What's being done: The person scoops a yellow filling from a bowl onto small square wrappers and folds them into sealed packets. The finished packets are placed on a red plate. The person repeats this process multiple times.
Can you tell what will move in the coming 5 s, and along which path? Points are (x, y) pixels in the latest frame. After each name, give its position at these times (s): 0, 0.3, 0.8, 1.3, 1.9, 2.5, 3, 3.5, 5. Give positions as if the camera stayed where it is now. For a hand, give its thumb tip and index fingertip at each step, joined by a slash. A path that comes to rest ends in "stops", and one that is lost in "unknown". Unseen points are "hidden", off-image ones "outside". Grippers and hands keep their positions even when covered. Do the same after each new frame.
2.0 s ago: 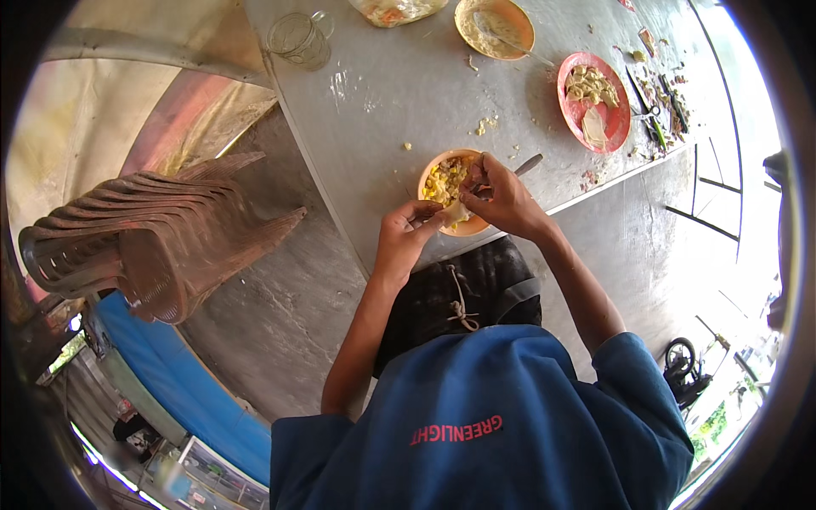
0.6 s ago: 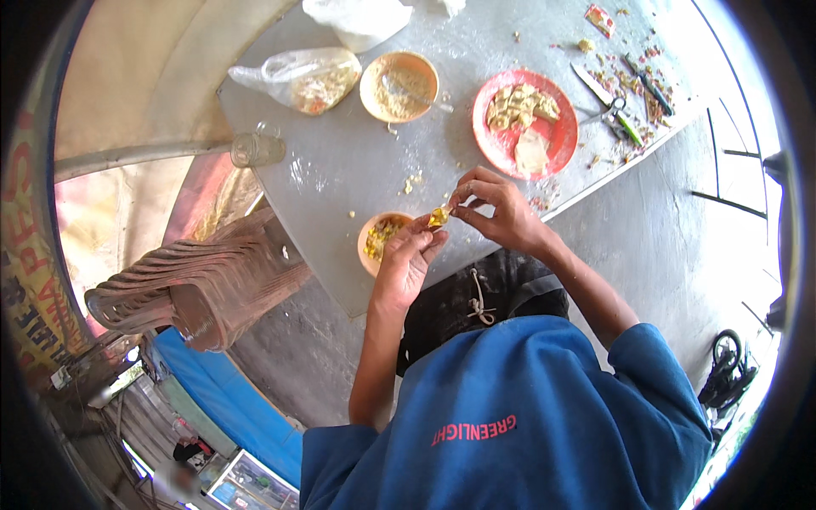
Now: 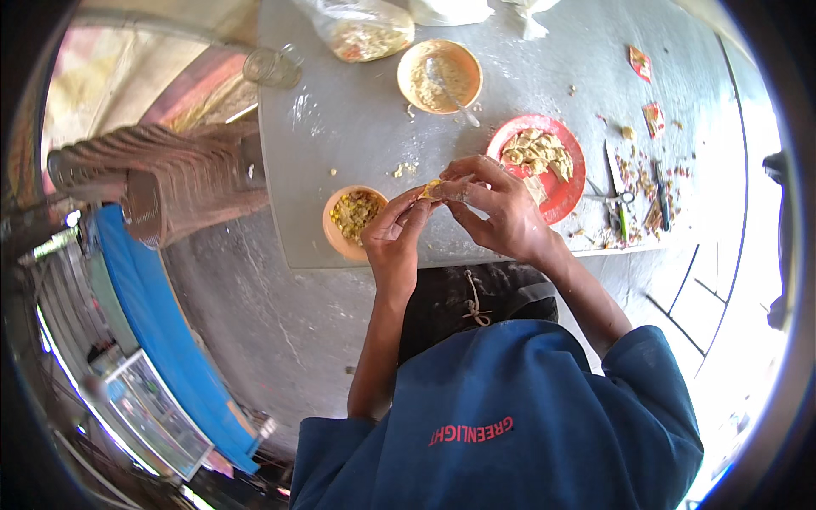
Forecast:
wrapper packet with yellow filling: (433, 191) (406, 203) (352, 218) (338, 223) (344, 225) (351, 221) (350, 219) (351, 219) (518, 188)
left hand: (424, 206)/(426, 187) (400, 217)/(397, 198) (349, 226)/(348, 213) (330, 231)/(332, 219) (334, 230)/(339, 217) (341, 225)/(346, 214) (342, 225)/(348, 215) (340, 229)/(343, 215) (491, 199)/(494, 180)
right hand: (453, 206)/(440, 185) (424, 216)/(405, 198) (362, 219)/(357, 208) (345, 230)/(344, 219) (350, 229)/(351, 217) (357, 227)/(356, 212) (354, 223)/(362, 200) (359, 225)/(370, 199) (543, 208)/(574, 188)

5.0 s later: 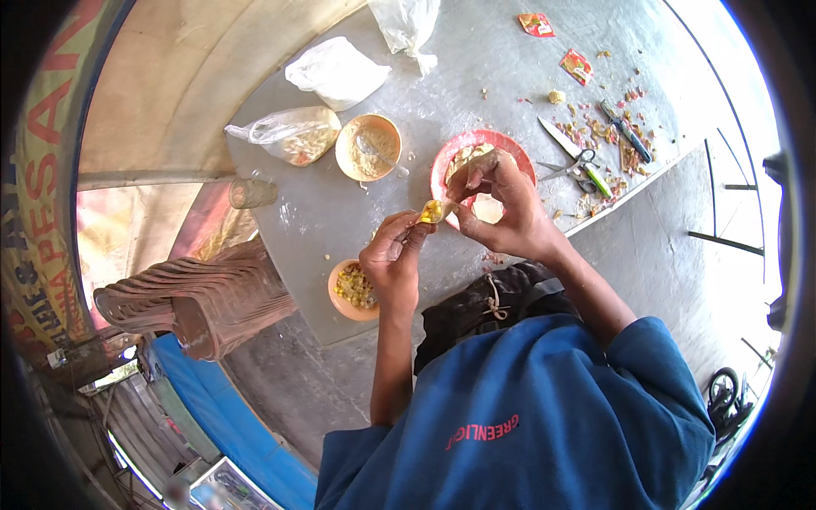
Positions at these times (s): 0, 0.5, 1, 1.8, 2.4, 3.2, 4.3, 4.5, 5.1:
wrapper packet with yellow filling: (433, 212) (455, 194) (450, 174) (492, 191) (509, 180) (506, 182) (502, 180) stops
left hand: (425, 230)/(417, 214) (440, 214)/(423, 192) (434, 199)/(424, 185) (474, 207)/(475, 196) (497, 210)/(491, 199) (496, 204)/(489, 193) stops
right hand: (458, 217)/(472, 187) (474, 198)/(486, 175) (478, 186)/(489, 156) (503, 203)/(511, 186) (521, 197)/(522, 187) (519, 203)/(520, 184) (515, 196)/(515, 182) stops

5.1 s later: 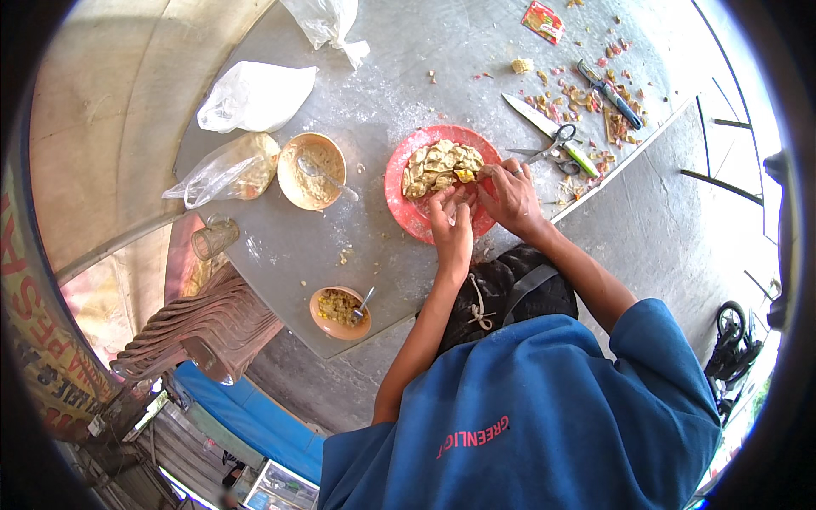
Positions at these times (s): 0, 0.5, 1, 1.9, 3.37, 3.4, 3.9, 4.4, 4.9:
pale square wrapper: hidden (455, 212) (455, 212) (455, 212) (455, 212) (455, 212) (455, 212) (453, 210) (366, 316)
metal fork: (365, 302) (365, 302) (365, 302) (365, 302) (380, 297) (379, 292) (383, 271) stops
left hand: (463, 202)/(452, 186) (452, 234)/(448, 222) (414, 290)/(415, 281) (344, 339)/(342, 328) (354, 315)/(336, 302) (352, 311)/(333, 298) (340, 318)/(322, 307) (348, 319)/(333, 305) (364, 312)/(365, 295)
right hand: (482, 189)/(482, 172) (492, 191)/(495, 173) (466, 234)/(461, 219) (324, 279)/(315, 265) (389, 289)/(384, 265) (391, 284)/(386, 261) (474, 219)/(468, 195) (468, 226)/(469, 221) (383, 309)/(384, 301)

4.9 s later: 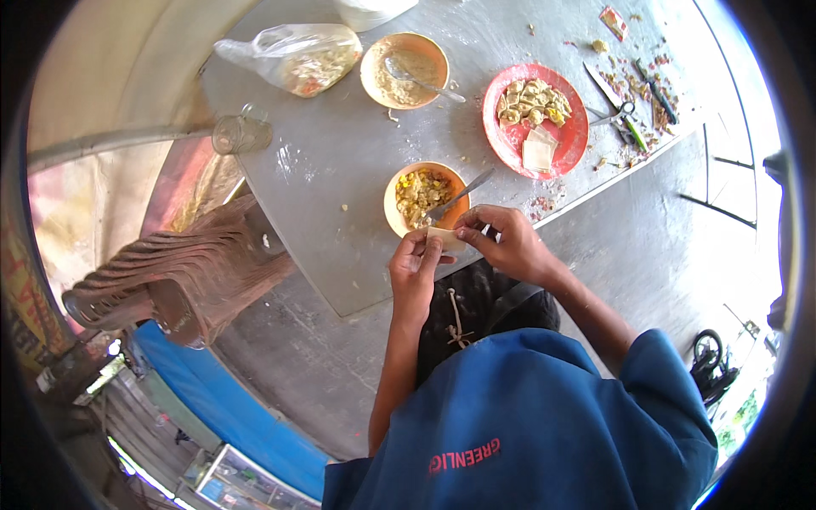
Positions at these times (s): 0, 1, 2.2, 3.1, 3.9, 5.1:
pale square wrapper: (444, 240) (377, 192) (332, 249) (340, 310) (416, 352) (385, 273)
metal fork: (459, 195) (464, 205) (470, 210) (470, 210) hidden (458, 218)
left hand: (435, 240)/(432, 224) (377, 204)/(386, 194) (327, 257)/(333, 246) (339, 317)/(341, 303) (415, 358)/(414, 345) (384, 282)/(382, 269)
right hand: (464, 234)/(463, 227) (496, 222)/(486, 210) (408, 276)/(412, 270) (427, 275)/(421, 268) (422, 265)/(417, 263) (484, 205)/(468, 205)

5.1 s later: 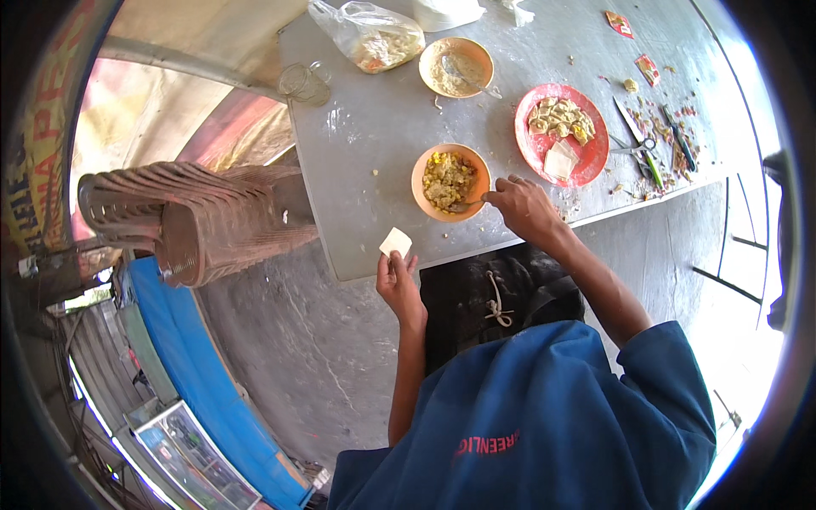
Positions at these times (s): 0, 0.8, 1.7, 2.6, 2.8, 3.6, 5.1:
pale square wrapper: (395, 244) (416, 205) (425, 192) (436, 197) (446, 200) (459, 203) (426, 203)
metal fork: (477, 203) (458, 222) (482, 188) (478, 209) (473, 211) (484, 206) (457, 227)
left hand: (392, 254)/(394, 243) (410, 210)/(418, 205) (418, 197)/(425, 191) (447, 210)/(438, 196) (452, 212)/(437, 193) (464, 213)/(460, 197) (412, 204)/(417, 202)
right hand: (502, 200)/(488, 198) (472, 242)/(469, 230) (506, 200)/(491, 188) (487, 213)/(480, 209) (484, 216)/(476, 210) (498, 211)/(488, 215) (464, 232)/(464, 224)

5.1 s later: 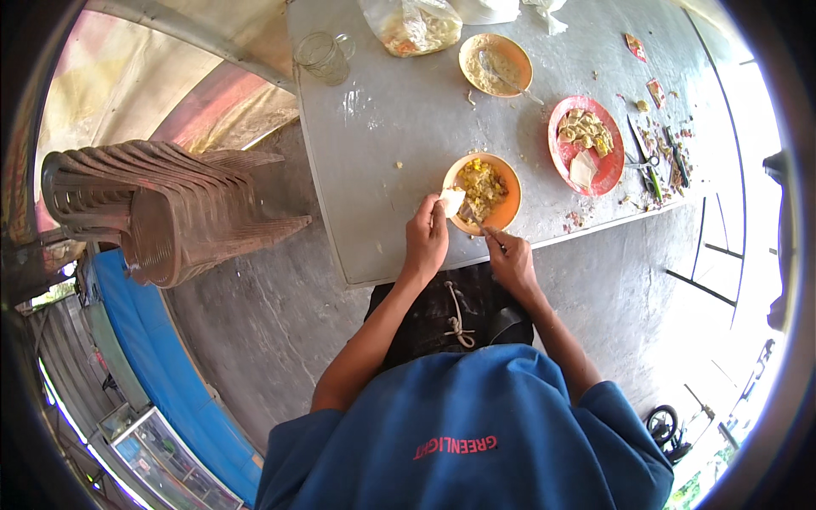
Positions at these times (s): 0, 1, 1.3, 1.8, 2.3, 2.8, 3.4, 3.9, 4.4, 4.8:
pale square wrapper: (451, 201) (444, 227) (453, 221) (447, 208) (481, 203) (472, 203) (470, 210) (479, 224) (479, 229) (466, 231)
metal fork: (482, 228) (464, 232) (461, 237) (492, 234) (502, 231) (513, 222) (517, 220) (521, 221) stops
left hand: (438, 202)/(440, 200) (434, 225)/(432, 225) (442, 231)/(441, 224) (435, 203)/(449, 202) (468, 185)/(483, 189) (466, 195)/(473, 196) (451, 200)/(465, 196) (459, 212)/(474, 207) (463, 215)/(475, 215) (450, 217)/(466, 218)
right hand: (487, 234)/(485, 225) (472, 251)/(468, 246) (470, 251)/(459, 245) (497, 249)/(488, 242) (518, 264)/(514, 233) (541, 253)/(528, 219) (536, 224)/(523, 222) (536, 216)/(524, 218) (537, 220)/(527, 220) (542, 219)/(532, 218)

